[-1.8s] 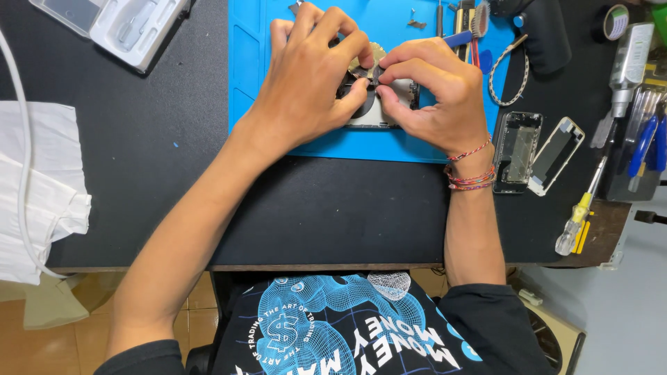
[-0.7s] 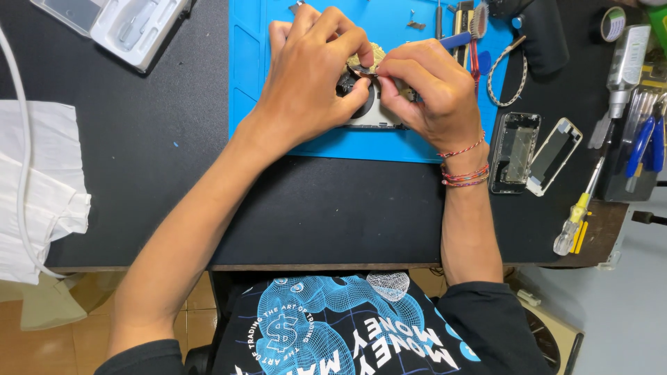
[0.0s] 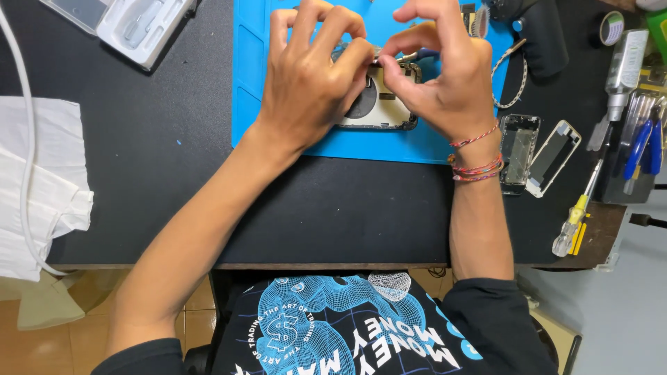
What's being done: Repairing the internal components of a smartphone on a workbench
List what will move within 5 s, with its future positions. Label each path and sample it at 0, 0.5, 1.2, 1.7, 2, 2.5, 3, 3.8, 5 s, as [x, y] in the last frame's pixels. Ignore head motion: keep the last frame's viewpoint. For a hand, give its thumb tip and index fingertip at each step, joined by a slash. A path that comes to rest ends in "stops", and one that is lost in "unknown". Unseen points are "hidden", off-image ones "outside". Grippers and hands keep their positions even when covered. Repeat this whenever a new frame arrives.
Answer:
left hand: [362, 44]/[356, 59] [358, 45]/[353, 46] [358, 46]/[353, 40] [365, 49]/[356, 41] [358, 57]/[353, 42] [348, 59]/[349, 51] [355, 55]/[350, 61] [358, 51]/[351, 57] [354, 44]/[351, 50]
right hand: [386, 56]/[402, 21] [386, 30]/[387, 39] [375, 26]/[413, 39] [385, 33]/[406, 47] [383, 36]/[390, 51] [374, 48]/[378, 53] [362, 65]/[363, 53] [371, 54]/[362, 50] [378, 38]/[376, 34]

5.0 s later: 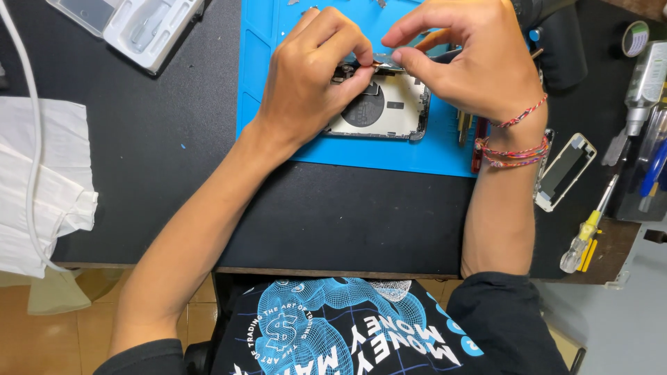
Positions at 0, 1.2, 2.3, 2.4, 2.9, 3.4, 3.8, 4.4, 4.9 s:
thin round wireless charging coil: [381, 65] [368, 67] [364, 59] [363, 59] [365, 54] [377, 61] [379, 65] [389, 69] [397, 66]
left hand: [364, 54]/[360, 61] [356, 65]/[348, 60] [358, 47]/[354, 58] [359, 43]/[353, 58] [355, 48]/[347, 53] [351, 59]/[346, 63] [354, 60]/[344, 66] [380, 66]/[355, 65] [377, 56]/[357, 66]
right hand: [388, 49]/[386, 45] [384, 53]/[384, 64] [382, 47]/[372, 61] [380, 46]/[369, 62] [379, 44]/[371, 55] [394, 58]/[387, 60] [387, 59]/[389, 66] [388, 61]/[393, 73] [403, 56]/[409, 67]

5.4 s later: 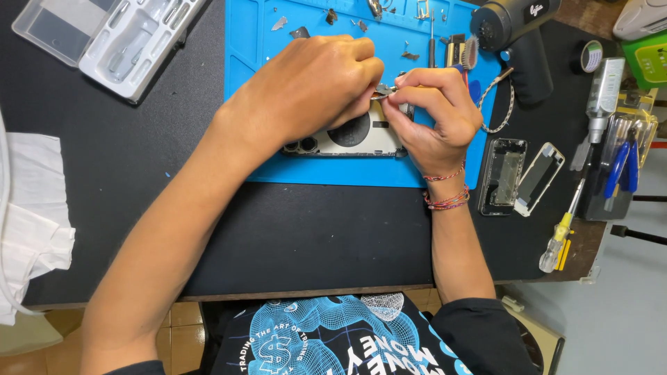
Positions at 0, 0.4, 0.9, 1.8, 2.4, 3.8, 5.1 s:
left hand: [369, 82]/[344, 90] [364, 80]/[344, 88] [366, 85]/[350, 94] [371, 79]/[351, 90] [373, 78]/[356, 94] [371, 81]/[353, 88] [365, 78]/[360, 91]
right hand: [386, 85]/[393, 100] [392, 85]/[396, 98] [391, 87]/[399, 93] [394, 87]/[388, 94] [383, 89]/[386, 94] [392, 82]/[403, 81] [381, 86]/[390, 95]

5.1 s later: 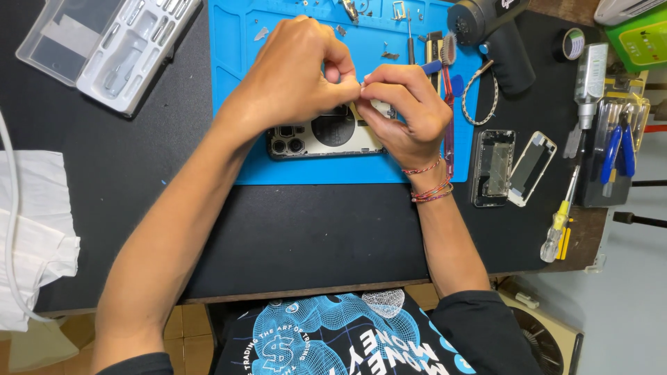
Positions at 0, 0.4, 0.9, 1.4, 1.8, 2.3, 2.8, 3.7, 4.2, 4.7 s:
thin round wireless charging coil: [361, 90] [356, 92] [347, 94] stops
left hand: [341, 79]/[337, 91] [339, 80]/[322, 95] [339, 73]/[335, 94] [349, 76]/[335, 89] [336, 81]/[325, 93] [340, 76]/[328, 90] [339, 90]/[335, 93] [337, 85]/[323, 93] stops

